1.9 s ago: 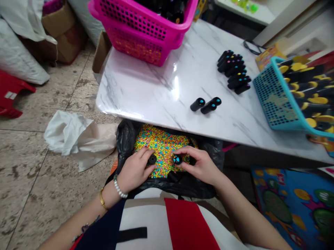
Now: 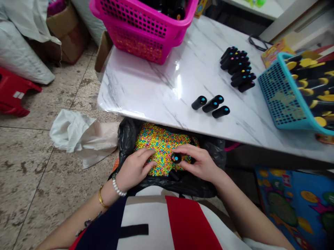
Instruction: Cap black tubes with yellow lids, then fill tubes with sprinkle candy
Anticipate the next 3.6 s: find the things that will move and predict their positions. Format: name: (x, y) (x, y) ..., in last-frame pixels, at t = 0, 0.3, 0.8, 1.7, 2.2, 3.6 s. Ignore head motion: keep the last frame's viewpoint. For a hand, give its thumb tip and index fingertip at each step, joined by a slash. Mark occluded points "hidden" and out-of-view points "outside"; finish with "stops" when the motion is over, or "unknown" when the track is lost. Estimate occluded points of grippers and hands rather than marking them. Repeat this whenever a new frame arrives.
black tube with blue dot: (177, 158) (173, 161) (167, 165) (230, 116) (227, 113) (227, 113)
black tube: (174, 175) (174, 175) (174, 175) (171, 162) (169, 154) hidden
left hand: (155, 162)/(157, 153) (154, 163)/(157, 154) (154, 163)/(157, 153) (172, 175)/(184, 174) (169, 162)/(167, 157) (154, 158)/(156, 151)
right hand: (179, 161)/(173, 152) (174, 160)/(167, 156) (172, 165)/(164, 161) (228, 120)/(231, 115) (191, 158)/(183, 145) (171, 162)/(162, 158)

